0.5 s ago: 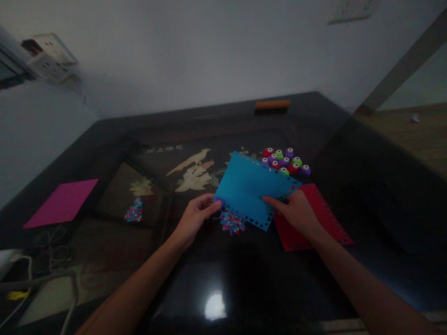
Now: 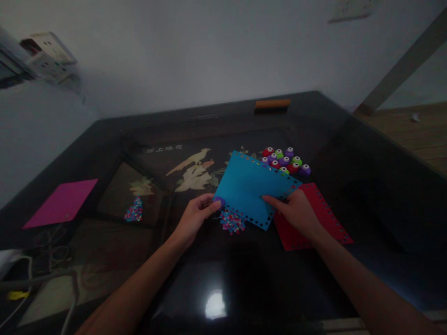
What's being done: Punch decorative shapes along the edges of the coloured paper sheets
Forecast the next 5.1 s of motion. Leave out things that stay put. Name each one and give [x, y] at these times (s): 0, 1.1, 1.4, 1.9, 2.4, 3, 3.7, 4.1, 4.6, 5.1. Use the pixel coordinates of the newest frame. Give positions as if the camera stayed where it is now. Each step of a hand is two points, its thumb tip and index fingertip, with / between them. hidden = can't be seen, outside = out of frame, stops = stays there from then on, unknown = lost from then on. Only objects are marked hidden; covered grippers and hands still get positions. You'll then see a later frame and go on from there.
blue paper sheet with punched edges: [254, 188] [255, 188] [256, 187] [261, 180] [260, 180] [259, 181] [259, 181] [260, 183] [289, 188] [309, 214]
purple craft punch: [218, 202] [218, 202] [221, 205] [225, 220] [224, 226] [221, 224] [219, 213] [215, 203] [217, 202] [224, 199]
left hand: [224, 202]/[223, 203] [222, 202]/[223, 203] [225, 206]/[226, 203] [232, 226]/[233, 218] [227, 236]/[236, 219] [225, 232]/[233, 220] [225, 213]/[228, 208] [223, 209]/[225, 201] [222, 210]/[223, 199] [229, 204]/[230, 194]
right hand: [263, 196]/[262, 193] [263, 196]/[264, 198] [264, 195]/[262, 188] [269, 191]/[269, 186] [268, 191]/[267, 186] [268, 191]/[267, 185] [273, 185]/[275, 194] [277, 183]/[277, 176] [304, 179]/[301, 170] [319, 198]/[316, 191]

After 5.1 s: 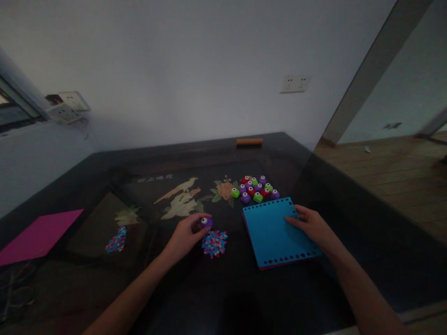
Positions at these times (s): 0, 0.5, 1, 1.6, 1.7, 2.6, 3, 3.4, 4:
purple craft punch: [206, 222] [229, 181] [233, 182] [238, 182] stops
left hand: [210, 226]/[212, 217] [233, 183]/[232, 179] unknown

